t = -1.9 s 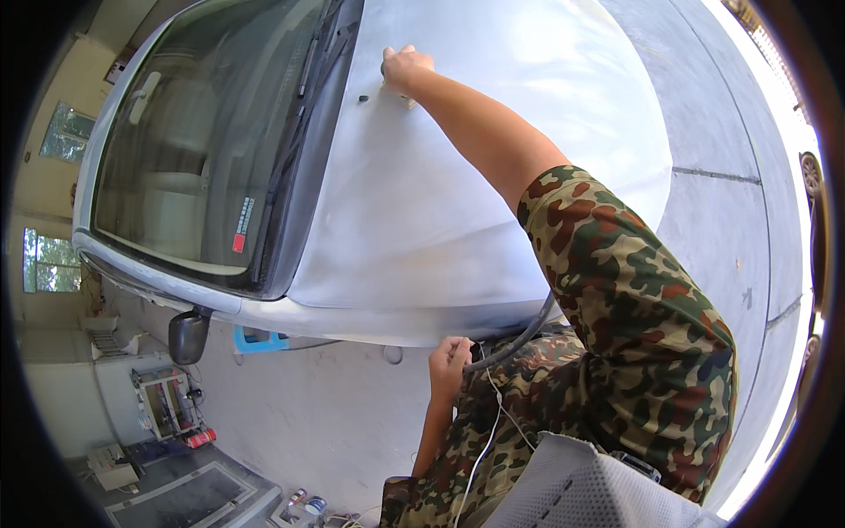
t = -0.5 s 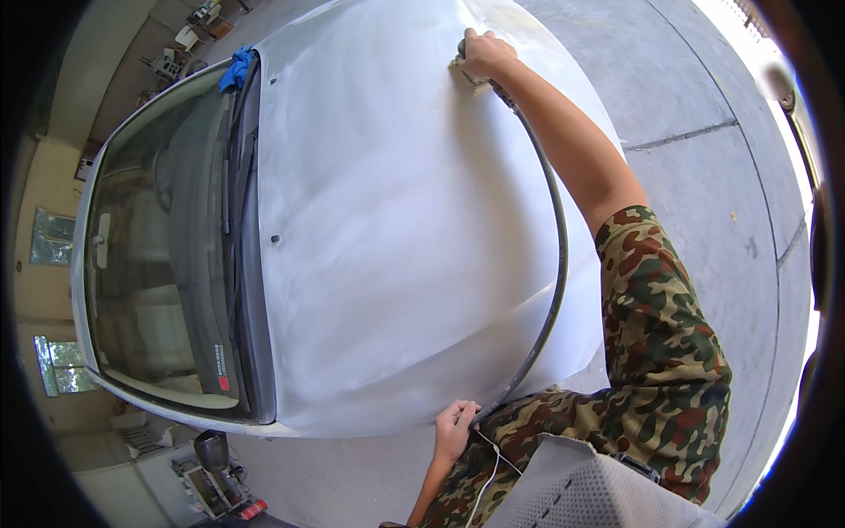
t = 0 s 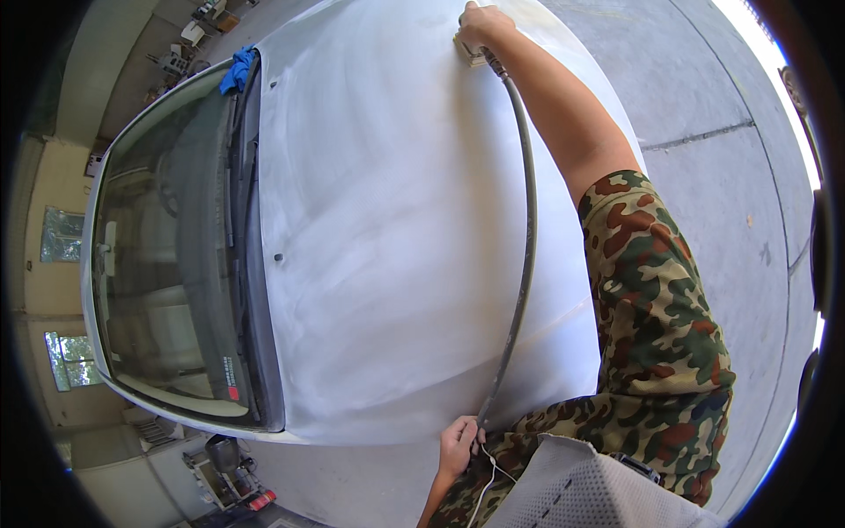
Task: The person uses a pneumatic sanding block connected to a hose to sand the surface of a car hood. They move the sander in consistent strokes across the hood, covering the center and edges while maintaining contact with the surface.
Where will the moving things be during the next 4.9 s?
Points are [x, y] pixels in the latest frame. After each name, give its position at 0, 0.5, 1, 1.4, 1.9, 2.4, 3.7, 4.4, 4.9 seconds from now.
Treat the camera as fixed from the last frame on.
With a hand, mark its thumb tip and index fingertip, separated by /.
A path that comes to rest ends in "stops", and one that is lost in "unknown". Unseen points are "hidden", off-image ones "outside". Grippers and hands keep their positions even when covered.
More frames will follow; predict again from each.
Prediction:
pneumatic block sander: [471, 48] [565, 82] [553, 142] [432, 243] [351, 340] [382, 268] [358, 304] [441, 257] [451, 248]
gray air hose: [531, 257] [583, 302] [626, 372] [587, 391] [546, 439] [526, 428] [526, 429] [556, 435] [568, 430]
left hand: [471, 420]/[483, 422] [466, 414]/[469, 415] [505, 403]/[502, 397] [501, 413]/[496, 405] [475, 449]/[472, 438] [440, 430]/[440, 421] [445, 421]/[447, 416] [459, 424]/[460, 421] [456, 426]/[458, 425]
right hand: [466, 29]/[472, 13] [558, 73]/[576, 62] [555, 139]/[555, 102] [448, 246]/[421, 217] [371, 344]/[332, 328] [383, 275]/[359, 243] [371, 308]/[345, 284] [446, 268]/[435, 232] [459, 259]/[452, 222]

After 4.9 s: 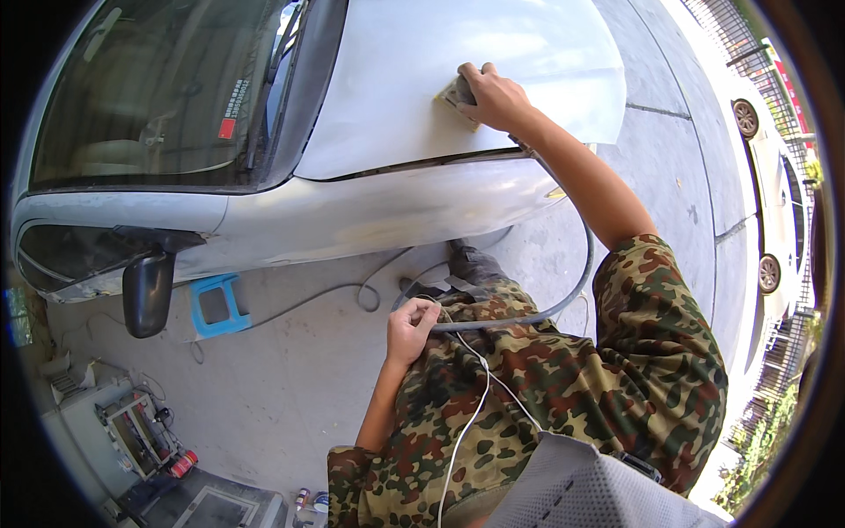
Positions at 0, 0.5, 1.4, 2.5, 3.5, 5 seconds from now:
pneumatic block sander: [459, 96] [544, 99] [519, 118] [351, 141] [477, 141] [512, 144]
gray air hose: [565, 304] [577, 304] [589, 306] [532, 297] [569, 295] [562, 305]
left hand: [436, 306]/[435, 310] [439, 303]/[436, 307] [456, 294]/[454, 299] [465, 314]/[468, 316] [452, 300]/[454, 303] [453, 319]/[453, 321]
right hand: [465, 106]/[465, 74] [541, 99]/[553, 78] [522, 123]/[529, 94] [362, 147]/[346, 124] [483, 154]/[476, 122] [512, 152]/[519, 125]

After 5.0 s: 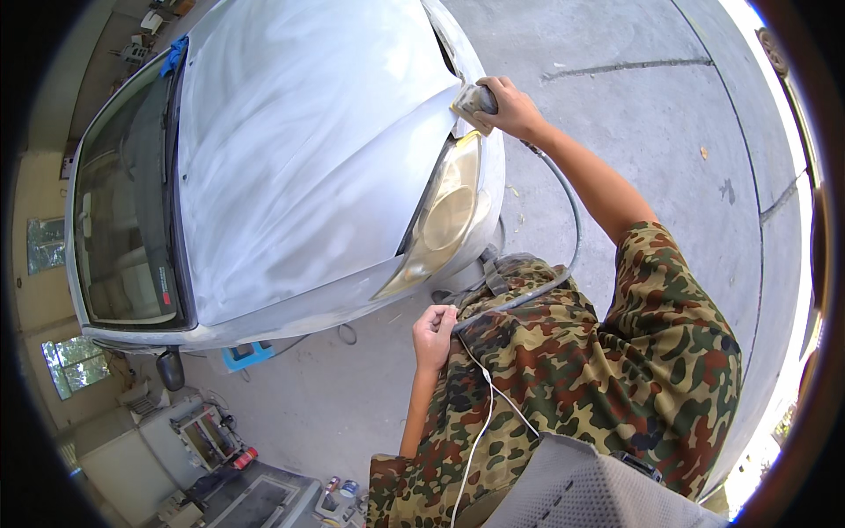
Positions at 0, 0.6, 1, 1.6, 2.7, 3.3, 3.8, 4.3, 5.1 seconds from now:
pneumatic block sander: [475, 107] [462, 121] [449, 132] [429, 171] [452, 147] [393, 246] [396, 252] [443, 169] [382, 161]
left hand: [451, 310]/[453, 311] [455, 314]/[457, 314] [456, 310]/[458, 311] [456, 306]/[459, 307] [456, 303]/[458, 305] [462, 305]/[464, 307] [461, 315]/[464, 315] [463, 296]/[463, 296] [459, 294]/[462, 298]
right hand: [478, 117]/[479, 85] [467, 133]/[462, 101] [455, 146]/[446, 112] [445, 183]/[425, 154] [458, 163]/[451, 130] [413, 253]/[386, 242] [419, 254]/[388, 245] [456, 179]/[440, 148] [394, 173]/[375, 144]

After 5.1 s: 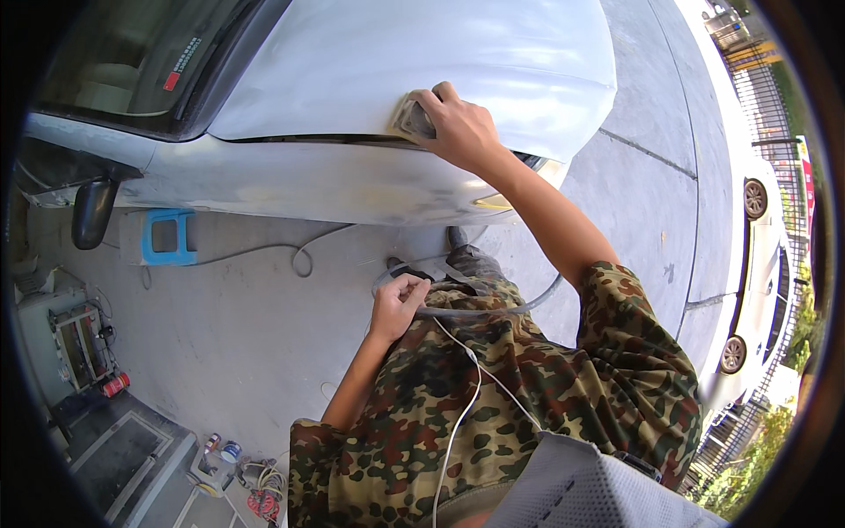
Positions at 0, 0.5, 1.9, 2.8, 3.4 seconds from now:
pneumatic block sander: [415, 119] [538, 131] [549, 128] [517, 102] [558, 110]
gray air hose: [536, 302] [554, 299] [565, 307] stops
left hand: [426, 284]/[425, 290] [433, 256]/[431, 263] [427, 276]/[426, 284] [415, 286]/[417, 294] [421, 280]/[422, 288]
right hand: [420, 136]/[419, 99] [536, 138]/[556, 115] [543, 128]/[564, 110] [515, 105]/[534, 84] [554, 104]/[574, 100]

